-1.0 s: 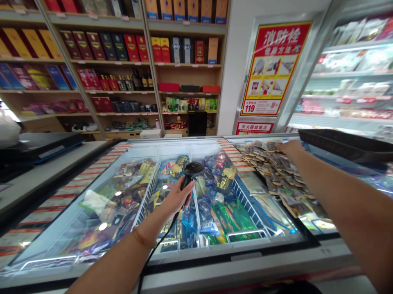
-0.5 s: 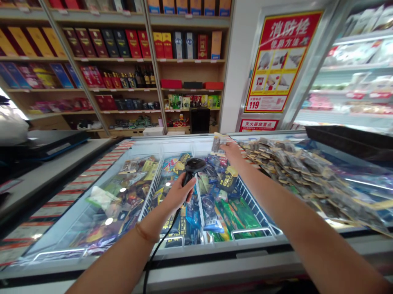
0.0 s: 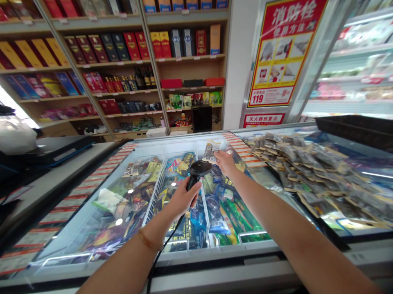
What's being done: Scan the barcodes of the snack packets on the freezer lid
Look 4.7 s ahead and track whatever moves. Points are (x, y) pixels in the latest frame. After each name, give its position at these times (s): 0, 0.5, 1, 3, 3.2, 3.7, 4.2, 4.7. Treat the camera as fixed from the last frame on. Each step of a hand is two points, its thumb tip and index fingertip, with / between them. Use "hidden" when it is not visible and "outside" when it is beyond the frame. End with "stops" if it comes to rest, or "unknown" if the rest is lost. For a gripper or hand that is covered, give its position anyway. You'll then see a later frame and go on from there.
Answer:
black handheld barcode scanner: (198, 171) (199, 172) (155, 160) (194, 169) (194, 171) (201, 174) (202, 175) (179, 164)
clear snack packet with gold edges: hidden hidden hidden (320, 128) (256, 137) (214, 152) (213, 153) (204, 157)
left hand: (204, 181)/(198, 186) (204, 183)/(199, 187) (163, 162)/(159, 171) (199, 179)/(195, 185) (199, 180)/(195, 185) (205, 185)/(200, 187) (206, 186)/(201, 190) (186, 169)/(182, 177)

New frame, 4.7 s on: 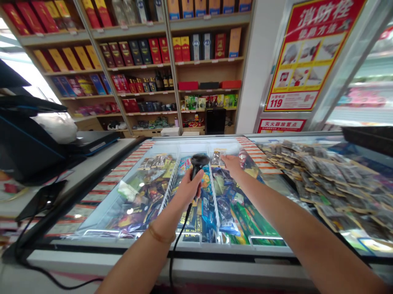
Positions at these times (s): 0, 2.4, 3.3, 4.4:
black handheld barcode scanner: (198, 163) (220, 170) (230, 176) (129, 168)
clear snack packet with gold edges: hidden (276, 143) (238, 159) (154, 167)
left hand: (205, 168)/(200, 175) (227, 178)/(218, 184) (234, 187)/(225, 191) (133, 172)/(133, 181)
right hand: (219, 154)/(221, 159) (274, 144)/(273, 145) (239, 157)/(237, 160) (155, 165)/(158, 169)

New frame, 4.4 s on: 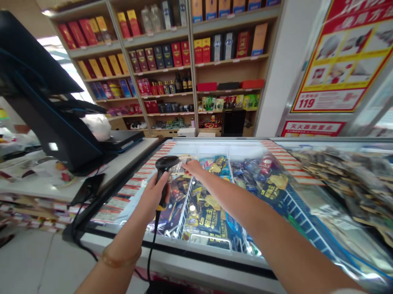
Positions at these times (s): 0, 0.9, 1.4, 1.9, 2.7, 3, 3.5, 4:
black handheld barcode scanner: (165, 167) (246, 171) (236, 169) (241, 175) (250, 181) (251, 180) (216, 167) (152, 175)
clear snack packet with gold edges: hidden hidden hidden hidden (255, 161) (255, 161) (230, 161) hidden
left hand: (171, 171)/(168, 180) (255, 178)/(244, 185) (245, 180)/(234, 183) (249, 186)/(239, 190) (257, 194)/(245, 196) (257, 193)/(245, 197) (224, 172)/(216, 179) (160, 183)/(157, 192)
right hand: (180, 165)/(184, 169) (304, 148)/(299, 148) unknown

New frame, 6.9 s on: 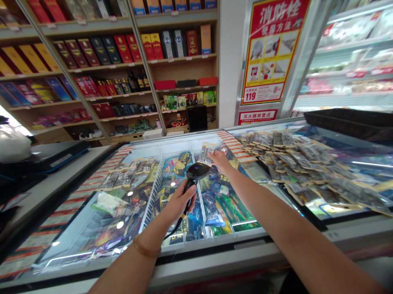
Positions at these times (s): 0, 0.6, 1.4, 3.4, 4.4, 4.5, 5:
black handheld barcode scanner: (196, 174) (135, 164) (153, 165) (203, 173) (205, 173) (206, 173) (175, 166)
clear snack packet with gold edges: (208, 154) (169, 161) hidden hidden hidden hidden hidden
left hand: (197, 186)/(194, 190) (142, 169)/(141, 177) (158, 168)/(158, 177) (206, 183)/(202, 187) (207, 184)/(204, 189) (207, 185)/(203, 189) (179, 171)/(177, 180)
right hand: (205, 152)/(205, 154) (168, 161)/(172, 161) (193, 154)/(189, 153) (213, 152)/(214, 152) (214, 153)/(216, 151) (214, 152)/(216, 151) (206, 152)/(211, 154)

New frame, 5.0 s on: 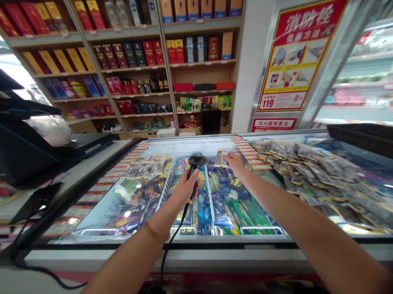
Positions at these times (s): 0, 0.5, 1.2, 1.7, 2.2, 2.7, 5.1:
black handheld barcode scanner: (196, 164) (98, 175) (186, 164) (208, 167) (209, 167) (212, 170) (204, 162)
clear snack packet with gold edges: (222, 158) (150, 159) hidden hidden hidden hidden hidden
clear snack packet with gold edges: hidden hidden hidden hidden (252, 138) (218, 156) hidden
left hand: (200, 169)/(196, 177) (104, 177)/(105, 188) (190, 168)/(187, 178) (211, 172)/(207, 180) (213, 174)/(208, 182) (214, 177)/(209, 182) (208, 161)/(204, 172)
right hand: (222, 155)/(226, 157) (150, 156)/(153, 155) (223, 150)/(223, 148) (270, 147)/(282, 146) (242, 141)/(244, 141) (218, 155)/(217, 158) (239, 154)/(241, 157)

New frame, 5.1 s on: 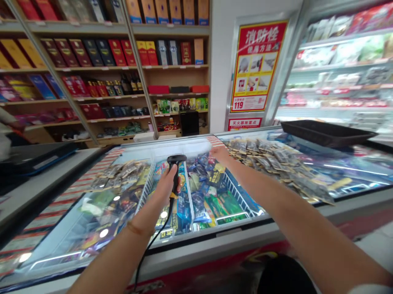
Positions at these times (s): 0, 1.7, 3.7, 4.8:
black handheld barcode scanner: (176, 163) (186, 167) (56, 187) (189, 165)
clear snack packet with gold edges: hidden (201, 153) (130, 168) hidden
left hand: (179, 163)/(177, 173) (189, 171)/(187, 178) (62, 187)/(68, 199) (191, 172)/(189, 179)
right hand: (212, 153)/(214, 155) (199, 152)/(201, 154) (132, 157)/(133, 161) (257, 143)/(267, 144)

